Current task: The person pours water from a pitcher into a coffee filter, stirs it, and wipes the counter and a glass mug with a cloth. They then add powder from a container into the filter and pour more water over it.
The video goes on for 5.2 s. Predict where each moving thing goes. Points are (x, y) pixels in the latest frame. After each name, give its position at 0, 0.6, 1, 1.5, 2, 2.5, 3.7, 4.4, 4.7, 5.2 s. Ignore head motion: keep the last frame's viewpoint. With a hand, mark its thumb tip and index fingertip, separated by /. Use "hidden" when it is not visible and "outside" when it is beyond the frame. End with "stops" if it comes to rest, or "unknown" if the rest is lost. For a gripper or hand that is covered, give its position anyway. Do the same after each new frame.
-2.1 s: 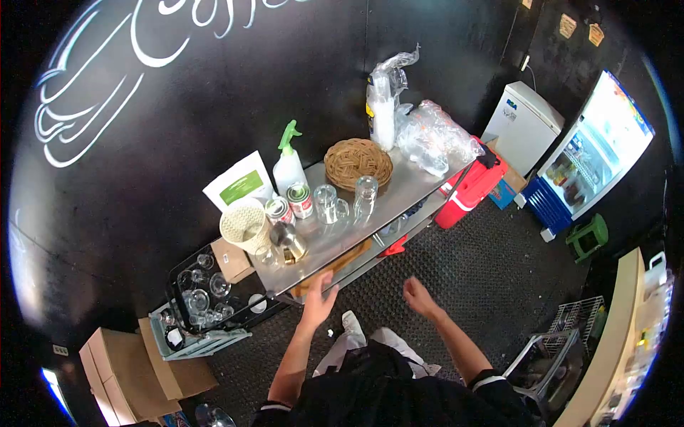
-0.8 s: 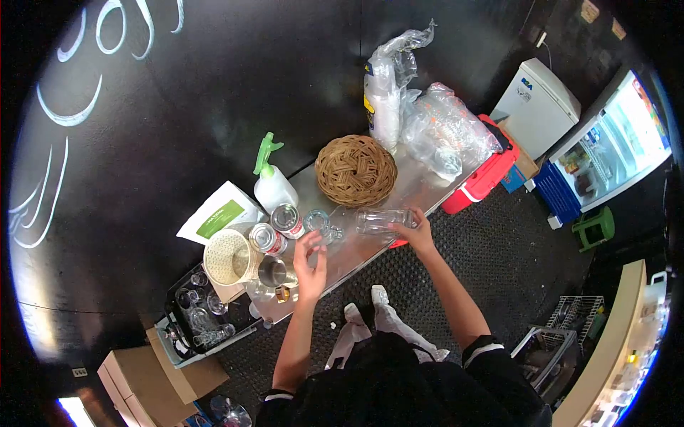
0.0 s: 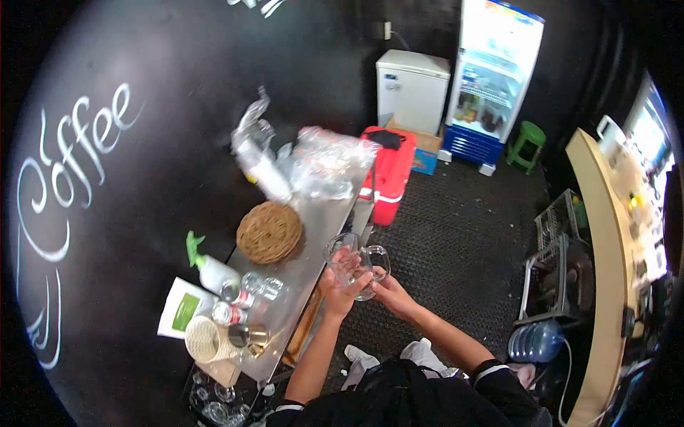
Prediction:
clear glass mug with handle: (354, 266) (560, 274) (605, 279) (619, 237) (634, 234) stops
dark gray cloth: hidden hidden (642, 312) (642, 312) (642, 312) (642, 312) (648, 318) hidden hidden (657, 274)
left hand: (366, 271)/(347, 245) (569, 287)/(571, 259) (603, 273)/(604, 267) (623, 228)/(622, 232) (637, 218)/(635, 224) (635, 213)/(633, 217) (638, 215)/(636, 218) (640, 271)/(648, 257) (640, 273)/(648, 261) (643, 259)/(646, 259)
right hand: (370, 281)/(361, 267) (589, 291)/(581, 288) (610, 287)/(608, 285) (614, 233)/(620, 228) (629, 227)/(634, 222) (635, 260)/(639, 260) unknown

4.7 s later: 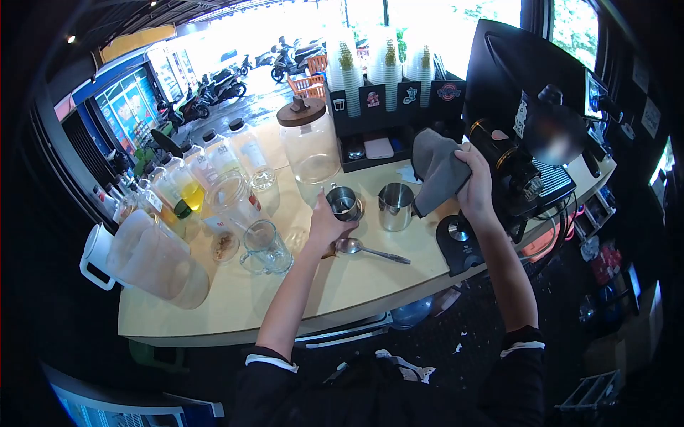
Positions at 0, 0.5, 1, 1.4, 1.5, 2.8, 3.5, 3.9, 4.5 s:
clear glass mug with handle: (267, 248) (267, 248) (267, 248) (267, 248) (267, 248) (235, 271) (298, 239) (322, 227) (320, 229)
dark gray cloth: (438, 169) (407, 195) (429, 206) (383, 225) (368, 231) (300, 280) (378, 276) (442, 220) (427, 239)
metal spoon: (369, 251) (369, 251) (393, 241) (381, 232) stops
left hand: (356, 222)/(320, 187) (346, 234)/(342, 220) (375, 234)/(375, 234) (336, 250)/(338, 239) (317, 257)/(316, 246) (207, 282)/(219, 293) (268, 240)/(275, 253) (295, 219)/(297, 235) (292, 218)/(294, 233)
right hand: (459, 148)/(461, 156) (431, 169)/(430, 175) (450, 184)/(451, 191) (391, 212)/(399, 214) (374, 221)/(384, 218) (307, 302)/(288, 288) (387, 284)/(373, 275) (434, 227)/(447, 205) (410, 184)/(406, 172)

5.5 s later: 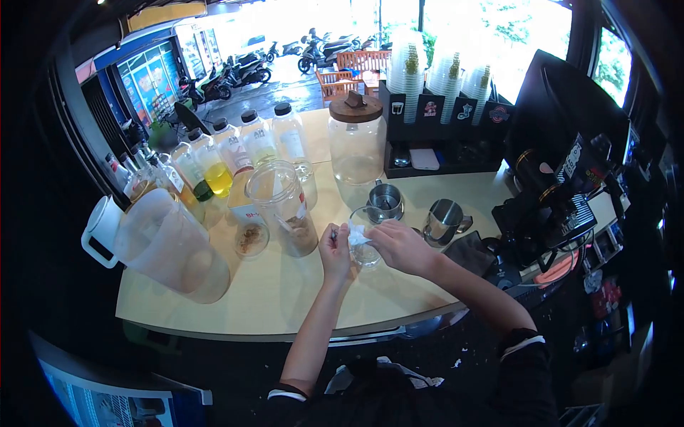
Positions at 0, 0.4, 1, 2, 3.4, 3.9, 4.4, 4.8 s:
clear glass mug with handle: (364, 239) (362, 240) (337, 252) (373, 288) (384, 284) (386, 293) (384, 279) (379, 274)
white tissue: (359, 235) (355, 231) (400, 220) (394, 266) (407, 245) (433, 235) (428, 223) (408, 249)
left hand: (344, 223)/(343, 233) (383, 257)/(353, 232) (346, 259)/(335, 232) (372, 303)/(383, 269) (367, 274)/(396, 269) (371, 285)/(399, 274) (362, 266)/(399, 260) (355, 263)/(384, 259)
right hand: (372, 243)/(368, 233) (361, 235)/(363, 234) (418, 238)/(401, 221) (402, 249)/(383, 250) (405, 232)/(402, 223) (424, 227)/(421, 213) (427, 224)/(417, 209) (401, 277)/(395, 267)

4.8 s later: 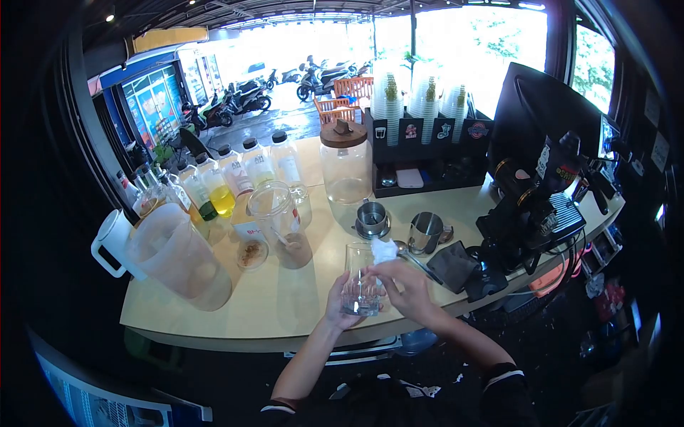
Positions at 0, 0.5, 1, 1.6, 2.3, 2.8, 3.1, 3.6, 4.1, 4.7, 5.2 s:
clear glass mug with handle: (363, 279) (369, 272) (362, 256) (363, 273) (357, 268) (340, 265) (345, 248) (354, 243) (350, 254) stops
metal phin coffee filter: (372, 219) (372, 219) (372, 219) (372, 219) (372, 219) (372, 219) (372, 219) (372, 219) (372, 219) (366, 214) (371, 189)
white tissue: (384, 251) (386, 242) (353, 283) (377, 250) (372, 256) (405, 247) (415, 260) (424, 232) (437, 226) (450, 219) (450, 219)
left hand: (341, 268)/(367, 265) (351, 260)/(374, 249) (339, 248)/(366, 244) (377, 284)/(363, 249) (372, 284)/(352, 244) (360, 265)/(325, 245) (370, 249)/(324, 231) (373, 244)/(333, 229) (360, 260)/(322, 222) (327, 243)/(322, 230) (325, 244)/(322, 231)
right hand: (381, 278)/(374, 268) (382, 257)/(388, 238) (366, 298)/(348, 287) (387, 261)/(382, 248) (380, 264)/(376, 251) (415, 242)/(407, 238) (422, 256)/(415, 253) (435, 248)/(431, 240) (429, 211)/(431, 201) (359, 224)/(372, 201) (380, 200)/(363, 172)

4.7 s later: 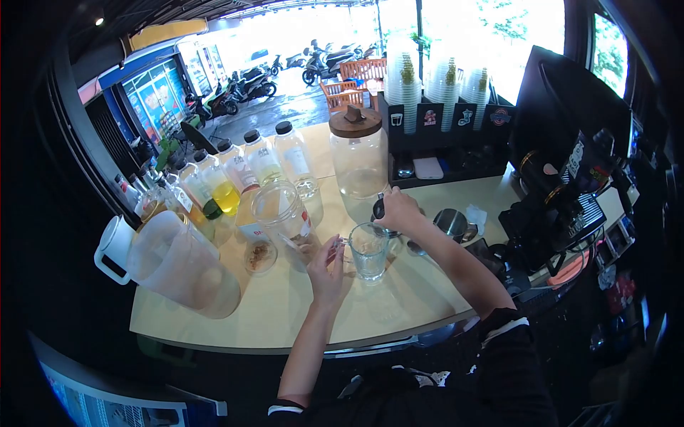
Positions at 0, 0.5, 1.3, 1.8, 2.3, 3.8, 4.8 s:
metal phin coffee filter: (383, 210) (390, 187) (363, 231) stops
clear plastic jar of brown powder: (286, 222) (286, 222) (286, 222) (286, 222) (286, 222) (286, 222) (296, 276)
left hand: (341, 246)/(336, 232) (339, 247)/(336, 232) (339, 248)/(336, 235) (339, 248)/(336, 235) (340, 248)/(333, 234) (305, 256)/(272, 246) (301, 277)/(271, 258)
right hand: (376, 222)/(390, 196) (401, 199)/(381, 167) (386, 235)/(339, 205) (385, 243)/(343, 209) (381, 241)/(352, 202) (466, 222)/(467, 218) (302, 320)/(304, 316)

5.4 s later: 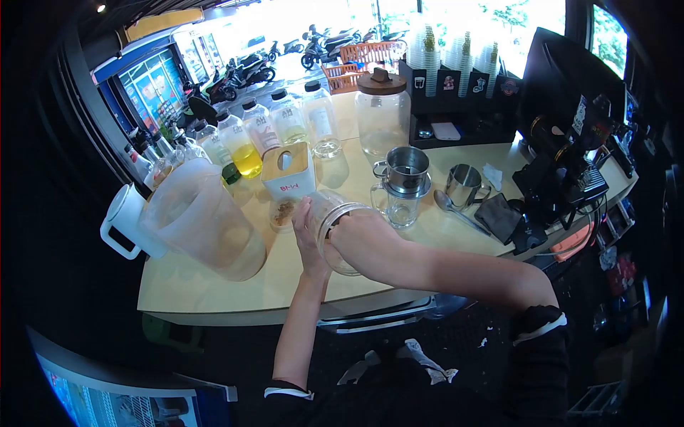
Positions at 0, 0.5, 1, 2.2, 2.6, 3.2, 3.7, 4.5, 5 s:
clear plastic jar of brown powder: (335, 226) (336, 216) hidden (331, 197) (330, 197) (323, 200) stops
white plastic spoon: hidden (340, 233) (355, 213) (366, 180) (411, 147) (425, 151) (428, 149) (437, 151) (437, 151)
right hand: (353, 246)/(351, 244) (369, 226)/(364, 226) (395, 194)/(384, 200) (418, 165)/(404, 167) (455, 143)/(447, 146) (461, 153)/(456, 149) (464, 150)/(459, 146) (475, 153)/(469, 149) (477, 155)/(470, 150)

